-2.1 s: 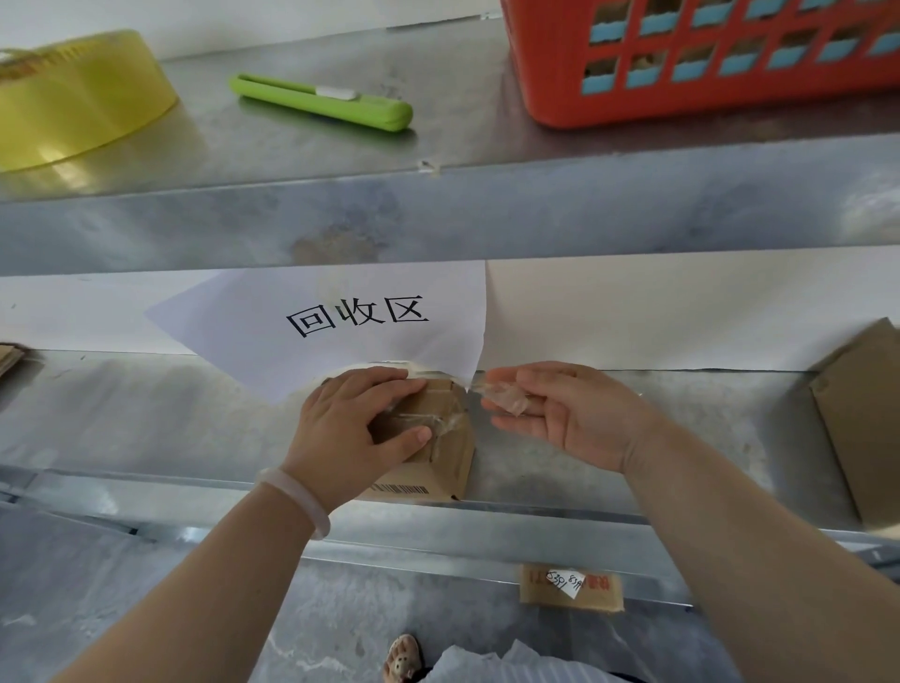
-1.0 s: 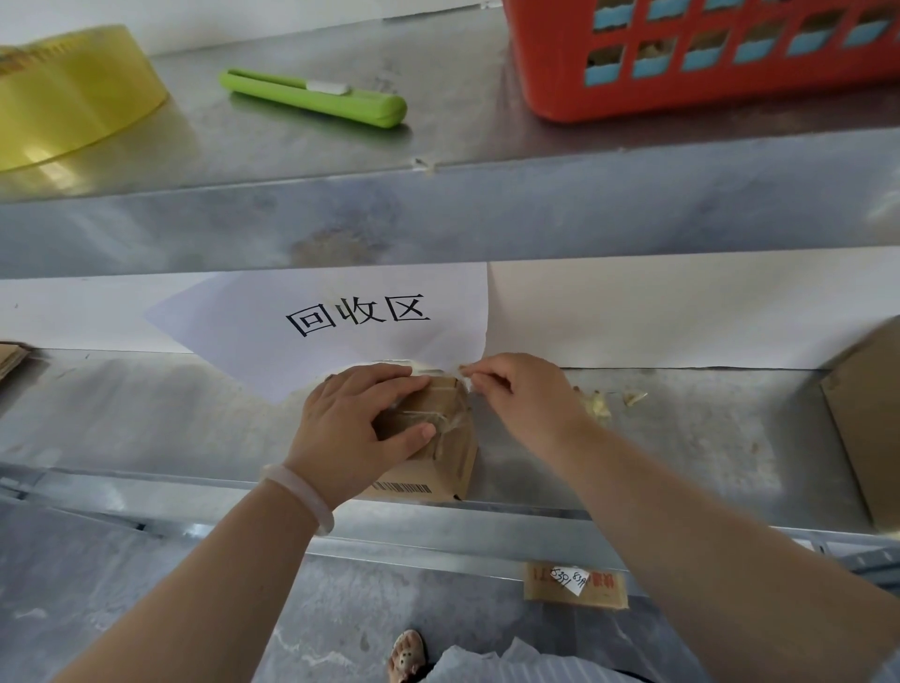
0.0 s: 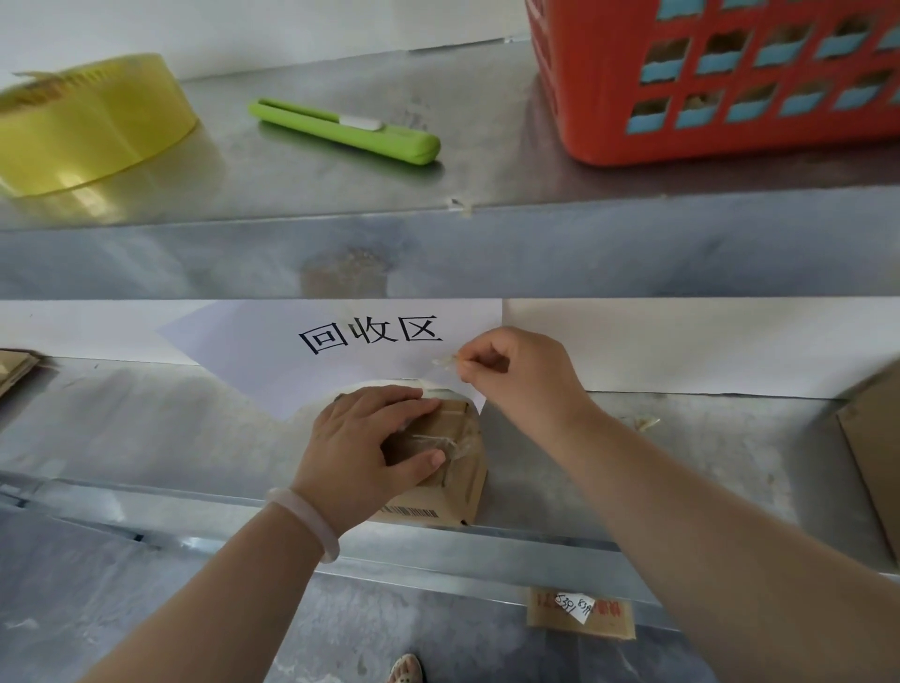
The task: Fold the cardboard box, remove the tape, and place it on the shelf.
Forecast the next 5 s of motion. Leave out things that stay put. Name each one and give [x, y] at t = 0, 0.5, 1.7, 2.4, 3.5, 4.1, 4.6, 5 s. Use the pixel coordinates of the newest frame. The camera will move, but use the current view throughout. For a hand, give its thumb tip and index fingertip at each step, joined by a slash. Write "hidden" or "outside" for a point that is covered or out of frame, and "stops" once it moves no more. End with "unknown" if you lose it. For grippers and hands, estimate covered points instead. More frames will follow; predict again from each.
strip of clear tape: [450, 370] [472, 417] [458, 409] [446, 421] [465, 426] [429, 421] stops
left hand: [439, 449]/[436, 400] [446, 440]/[441, 392] [458, 443]/[457, 397] [442, 417]/[437, 422] [462, 414]/[458, 426] [410, 418]/[415, 419] [434, 421]/[433, 399] [418, 423]/[412, 434]
right hand: [461, 364]/[457, 357] [489, 408]/[479, 402] [462, 387]/[457, 392] [454, 452]/[457, 384] [444, 469]/[470, 371] [447, 469]/[453, 387] [448, 471]/[449, 401] [445, 470]/[449, 402]

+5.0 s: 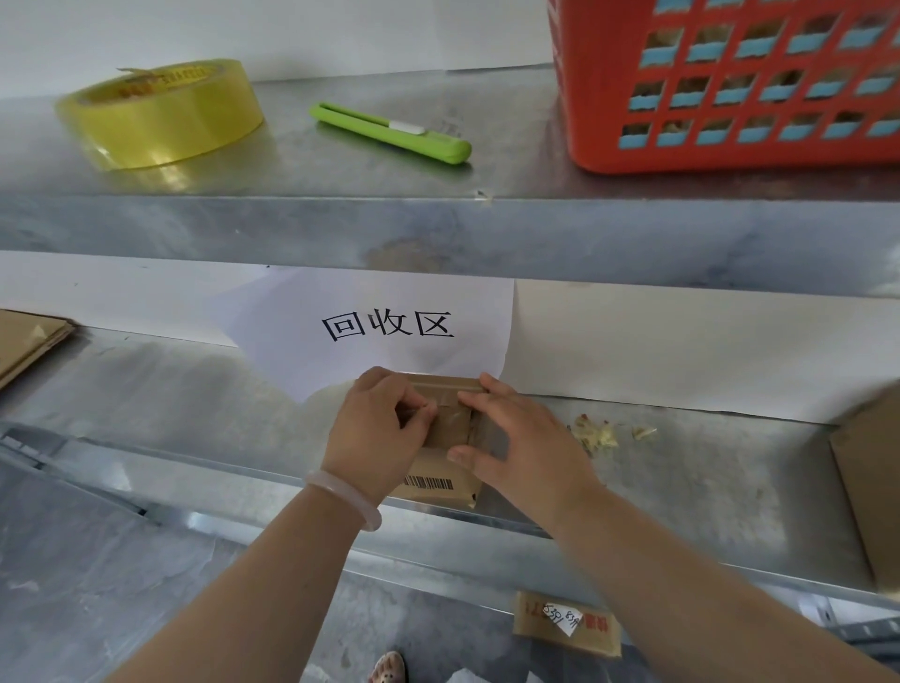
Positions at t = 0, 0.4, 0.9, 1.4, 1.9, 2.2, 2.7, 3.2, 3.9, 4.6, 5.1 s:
small brown cardboard box: [432, 444] [418, 441] stops
strip of clear tape: [443, 408] [409, 406] [383, 398] [382, 397] [379, 399] [377, 394] [388, 397] [390, 396] [423, 399] [388, 385] [391, 389]
left hand: [427, 407]/[420, 415] [393, 407]/[388, 414] [362, 379]/[351, 390] [358, 395]/[367, 385] [355, 389]/[368, 357] [351, 373]/[354, 369] [368, 401]/[389, 387] [390, 388]/[376, 357] [430, 397]/[419, 388] [368, 376]/[371, 387] [368, 375]/[371, 378]

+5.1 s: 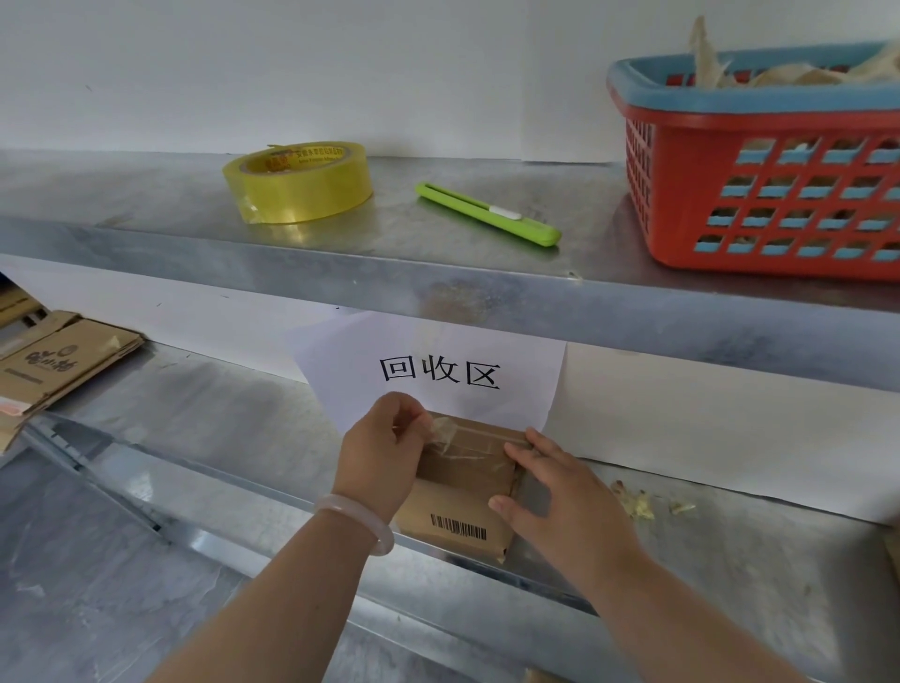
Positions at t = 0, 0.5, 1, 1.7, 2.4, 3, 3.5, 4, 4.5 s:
small brown cardboard box: [457, 487] [457, 486] [456, 489] [458, 486] [454, 483] [437, 473] [433, 471] stops
strip of clear tape: [442, 432] [442, 431] [441, 434] [441, 437] [421, 436] [413, 435] [379, 414] [399, 427] [406, 427]
left hand: [420, 416]/[424, 419] [429, 406]/[426, 404] [441, 442]/[449, 442] [440, 430]/[431, 443] [418, 429]/[423, 440] [418, 427]/[407, 435] [376, 415]/[381, 411] [399, 433]/[407, 418] [404, 431]/[404, 441]
right hand: [490, 497]/[505, 435] [493, 497]/[508, 435] [489, 495]/[505, 436] [490, 495]/[503, 435] [488, 498]/[502, 439] [417, 493]/[452, 440] stops

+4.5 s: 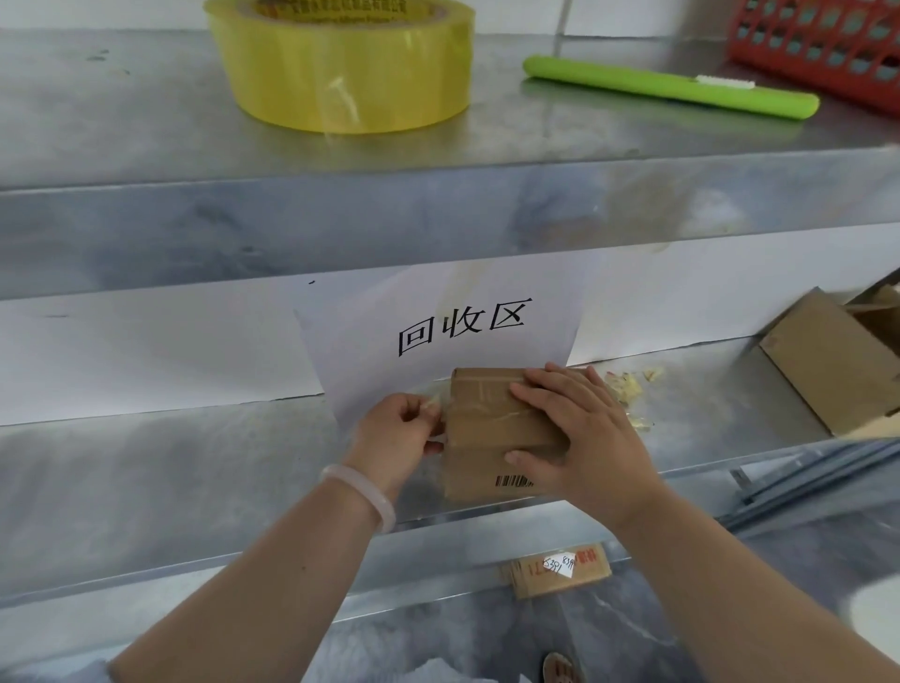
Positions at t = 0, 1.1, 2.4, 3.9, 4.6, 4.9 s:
small brown cardboard box: [506, 435] [502, 430] [542, 421] [538, 430] [520, 420] [514, 423]
strip of brown tape: [489, 400] [489, 400] [489, 400] [525, 393] [486, 386] [496, 391]
left hand: [433, 403]/[439, 414] [421, 413]/[430, 395] [548, 384]/[539, 360] [581, 406]/[572, 377] [500, 345]/[505, 353] [515, 366]/[520, 357]
right hand: [508, 452]/[513, 383] [506, 446]/[514, 380] [611, 392]/[604, 379] [578, 378]/[586, 392] [554, 422]/[558, 369] [554, 422]/[544, 371]

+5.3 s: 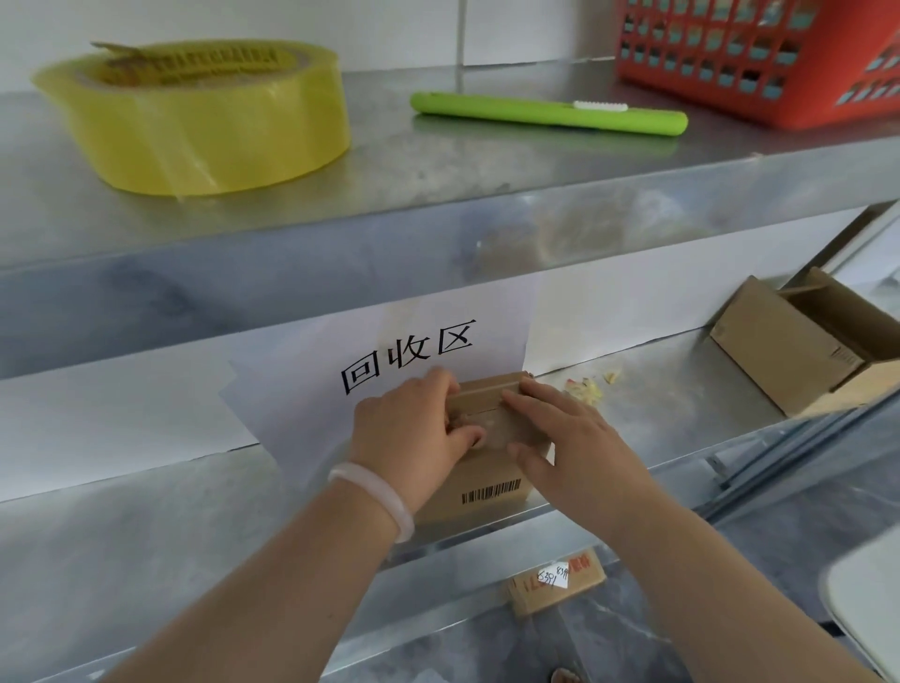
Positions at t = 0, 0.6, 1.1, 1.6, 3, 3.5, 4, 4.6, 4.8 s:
small brown cardboard box: [471, 451] [464, 451] [461, 453] [459, 453] [447, 449] [446, 444] [469, 445] stops
strip of brown tape: [464, 424] [423, 416] [425, 423] [427, 430] [385, 451] [367, 463] hidden hidden hidden
left hand: [486, 421]/[464, 396] [414, 398]/[406, 411] [449, 440]/[435, 445] [427, 426]/[418, 425] [392, 438]/[384, 439] [379, 470]/[363, 463] [380, 422]/[377, 388] [386, 378]/[384, 409] [397, 397]/[406, 412]
right hand: [509, 439]/[499, 387] [472, 452]/[472, 382] [471, 454]/[475, 389] [470, 455]/[474, 388] [460, 434]/[474, 389] [464, 431]/[474, 389] [502, 419]/[523, 370] [541, 435]/[528, 406] [556, 427]/[534, 422]

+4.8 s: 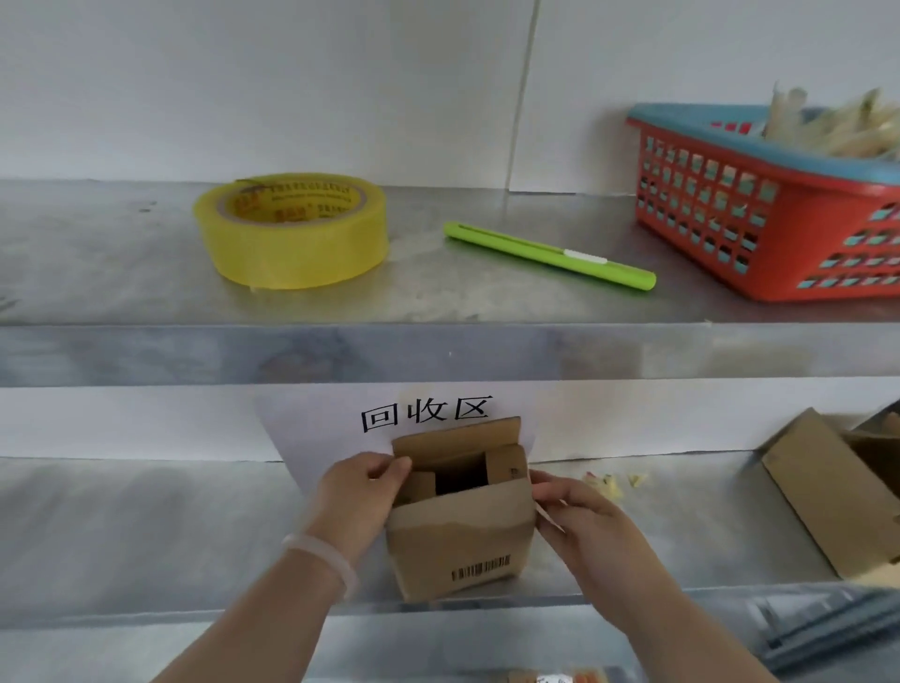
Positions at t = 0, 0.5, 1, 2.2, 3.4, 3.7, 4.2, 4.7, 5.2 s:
small brown cardboard box: [460, 514] [473, 523] [466, 525] [465, 584] [472, 602] [328, 644] outside outside outside
left hand: [406, 451]/[411, 467] [468, 528]/[414, 463] [383, 499]/[391, 470] [454, 615]/[431, 577] [434, 642]/[383, 566] outside/[218, 612] outside outside outside
right hand: [550, 518]/[527, 507] [490, 497]/[522, 469] [537, 482]/[534, 442] [499, 607]/[497, 537] [504, 621]/[520, 520] [365, 658]/[381, 534] outside outside outside

